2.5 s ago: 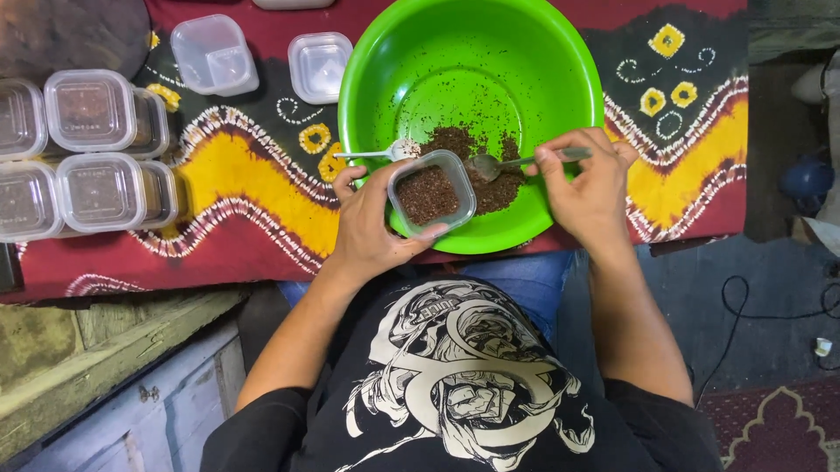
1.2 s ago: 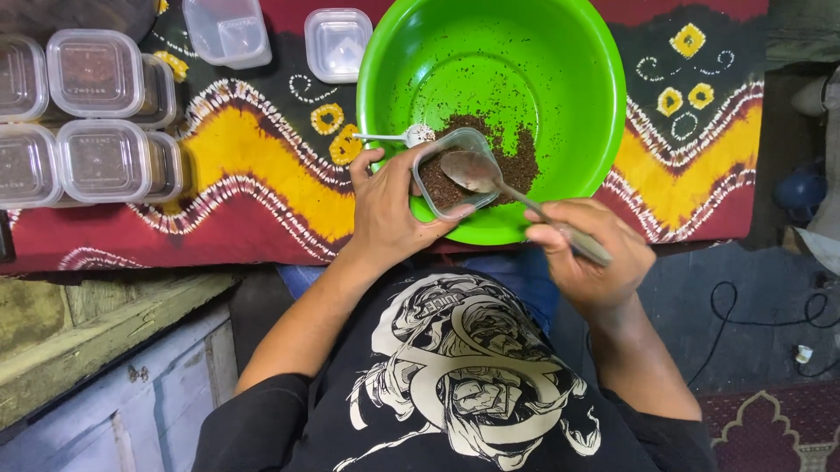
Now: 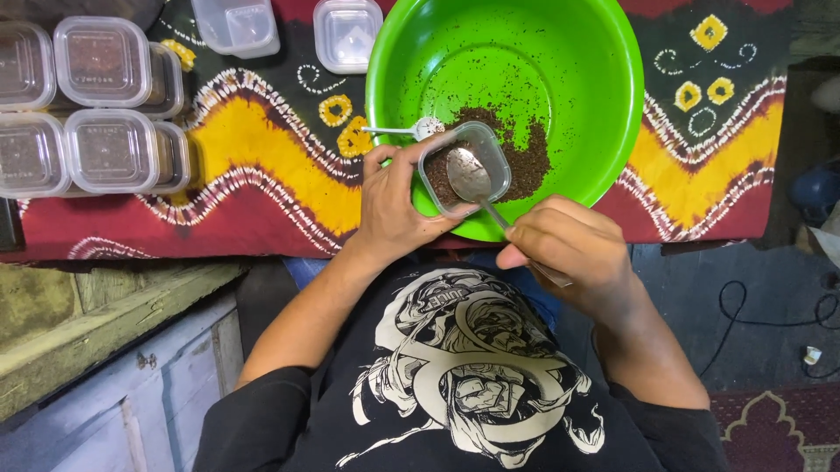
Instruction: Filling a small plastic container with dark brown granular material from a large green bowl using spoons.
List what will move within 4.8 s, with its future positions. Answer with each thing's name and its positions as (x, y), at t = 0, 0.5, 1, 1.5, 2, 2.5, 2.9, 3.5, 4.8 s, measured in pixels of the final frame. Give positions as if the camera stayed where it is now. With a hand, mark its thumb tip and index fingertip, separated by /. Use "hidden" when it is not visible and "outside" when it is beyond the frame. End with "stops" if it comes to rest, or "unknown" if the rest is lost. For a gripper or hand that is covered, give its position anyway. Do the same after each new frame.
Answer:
long metal spoon: (503, 222) (512, 215) (519, 183) (527, 187) (520, 187) (583, 161) (592, 97) (571, 107) (566, 106)
right hand: (488, 255)/(503, 245) (518, 237)/(521, 232) (540, 188)/(534, 187) (553, 192)/(541, 191) (547, 185)/(531, 187) (626, 152)/(606, 153) (616, 93)/(610, 99) (590, 99)/(586, 102) (587, 98)/(584, 99)

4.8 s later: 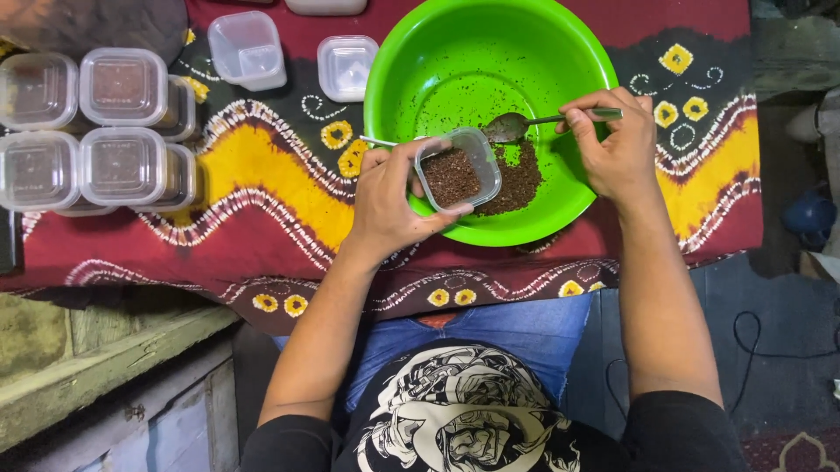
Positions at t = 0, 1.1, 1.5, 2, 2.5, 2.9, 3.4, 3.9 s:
long metal spoon: (551, 119) (554, 115) (544, 108) (548, 121) (615, 102) (531, 169) (534, 178) (531, 183)
left hand: (471, 214)/(436, 141) (467, 213)/(432, 147) (468, 209)/(432, 145) (470, 210)/(434, 140) (479, 215)/(439, 139) (489, 209)/(443, 141) stops
right hand: (570, 110)/(568, 112) (569, 112)/(562, 113) (561, 108)/(552, 105) (564, 108)/(550, 108) (647, 79)/(628, 90) (559, 199)/(542, 191) (556, 186)/(545, 178) (556, 193)/(542, 184)

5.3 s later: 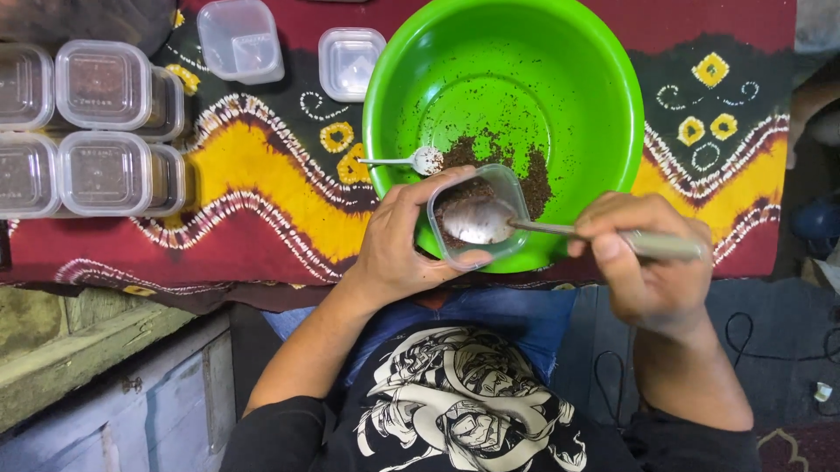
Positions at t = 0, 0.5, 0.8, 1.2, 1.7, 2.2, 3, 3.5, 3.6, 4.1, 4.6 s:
small clear plastic container with brown granules: (478, 215) (482, 230) (496, 245) (485, 233) (457, 194) (457, 192) (473, 212) (488, 231) (488, 227) (449, 195) (450, 191)
long metal spoon: (564, 231) (604, 203) (528, 194) (552, 181) (600, 119) (600, 134) (607, 193) (538, 178) (544, 179) (672, 129) (566, 152)
left hand: (491, 260)/(456, 175) (480, 278)/(472, 188) (484, 291)/(490, 201) (476, 280)/(478, 189) (461, 240)/(441, 155) (462, 238)/(439, 154) (476, 261)/(462, 168) (483, 278)/(480, 188) (482, 279)/(480, 187) (459, 245)/(429, 157) (459, 236)/(430, 155)
right hand: (596, 234)/(582, 231) (611, 201)/(591, 197) (533, 180)/(524, 188) (558, 173)/(545, 180) (608, 115)/(605, 113) (610, 110)/(601, 132) (607, 199)/(590, 188) (539, 169)/(530, 174) (548, 168)/(534, 174) (706, 93)/(669, 109) (572, 138)/(569, 153)

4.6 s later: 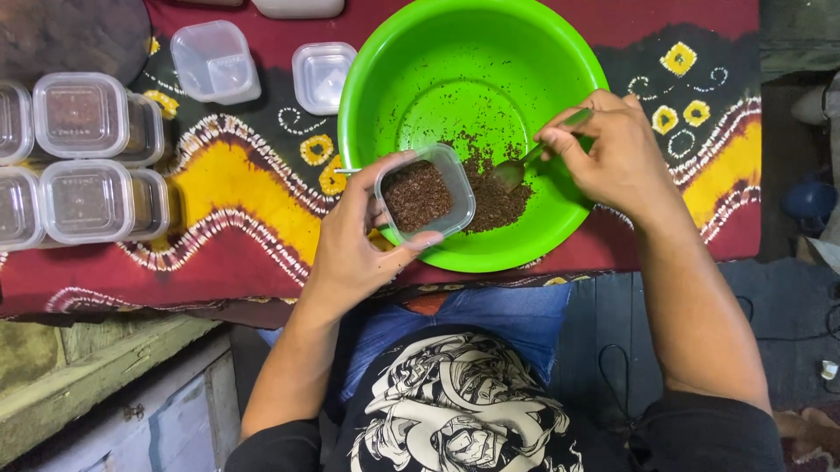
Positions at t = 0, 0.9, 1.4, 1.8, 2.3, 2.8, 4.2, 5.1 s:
small clear plastic container with brown granules: (425, 194) (442, 211) (442, 214) (451, 221) (430, 202) (428, 204) (429, 193) (425, 190)
long metal spoon: (541, 147) (618, 121) (547, 202) (509, 186) (623, 141) (640, 132) (451, 250) (557, 168)
left hand: (438, 237)/(403, 160) (452, 257)/(420, 170) (450, 261)/(423, 174) (457, 268)/(433, 182) (447, 250)/(411, 164) (440, 250)/(408, 164) (457, 235)/(390, 161) (446, 230)/(395, 156)
right hand: (545, 133)/(545, 148) (642, 77)/(621, 100) (564, 188)/(544, 191) (532, 169)/(517, 169) (655, 116)/(625, 126) (669, 103)/(643, 114) (455, 288)/(462, 277) (568, 155)/(569, 166)

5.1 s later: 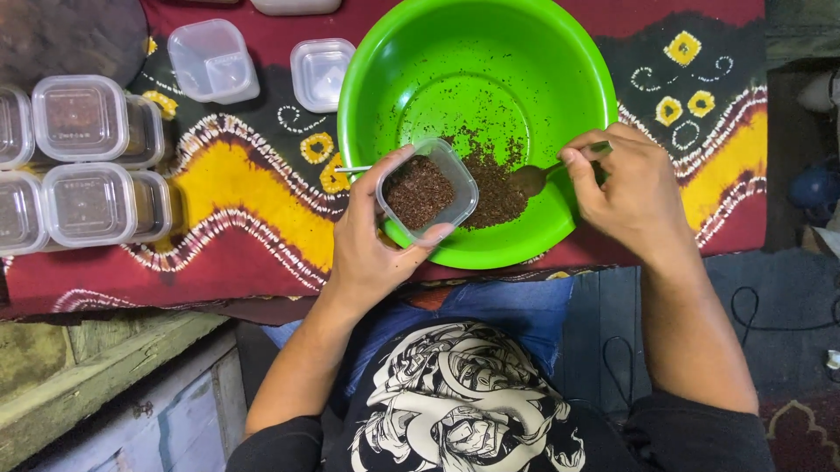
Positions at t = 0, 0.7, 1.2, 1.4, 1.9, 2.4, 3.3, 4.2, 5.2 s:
small clear plastic container with brown granules: (427, 189) (429, 189) (435, 191) (443, 196) (444, 201) (441, 201) (443, 201) (417, 185) (433, 197)
long metal spoon: (559, 164) (558, 160) (614, 131) (652, 116) (542, 202) (511, 227) (486, 252) (647, 137) (614, 121)
left hand: (448, 229)/(396, 156) (450, 229)/(401, 155) (455, 235)/(410, 155) (461, 241)/(420, 158) (462, 246)/(421, 162) (466, 245)/(411, 161) (470, 247)/(414, 164) (443, 236)/(389, 152) (452, 242)/(411, 159)
right hand: (570, 151)/(571, 162) (567, 144)/(566, 162) (633, 103)/(622, 115) (684, 79)/(663, 93) (570, 222)/(553, 213) (509, 244)/(519, 219) (483, 289)/(489, 279) (685, 124)/(652, 120) (635, 87)/(624, 100)

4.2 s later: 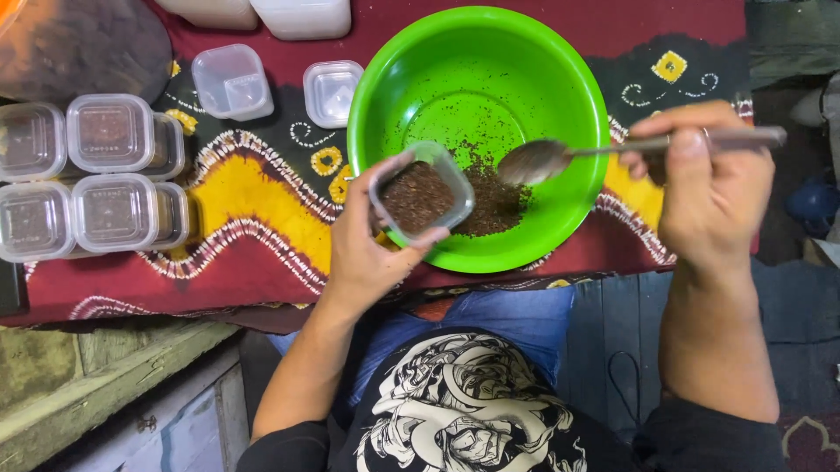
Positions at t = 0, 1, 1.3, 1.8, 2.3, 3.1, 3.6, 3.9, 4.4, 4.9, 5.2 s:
small clear plastic container with brown granules: (421, 193) (437, 204) (448, 211) (447, 204) (453, 214) (457, 216) (453, 211) (420, 194) (426, 197) (437, 198) (449, 205)
long metal spoon: (633, 147) (603, 134) (603, 138) (520, 227) (522, 255) (500, 263) (492, 259) (608, 216) (556, 168) (597, 150) (645, 133)
left hand: (446, 240)/(396, 162) (455, 246)/(416, 169) (465, 255)/(431, 175) (466, 247)/(422, 173) (471, 257)/(432, 178) (478, 255)/(429, 183) (474, 250)/(426, 180) (448, 238)/(394, 166) (448, 234)/(400, 166) (457, 239)/(412, 165) (466, 248)/(427, 171)
right hand: (665, 134)/(637, 132) (621, 103)/(612, 115) (622, 108)/(609, 122) (533, 260)/(535, 252) (523, 281)/(532, 260) (497, 280)/(499, 277) (489, 287)/(495, 274) (622, 226)/(605, 220) (564, 155)/(566, 163) (615, 127)/(605, 136) (671, 102)/(652, 115)

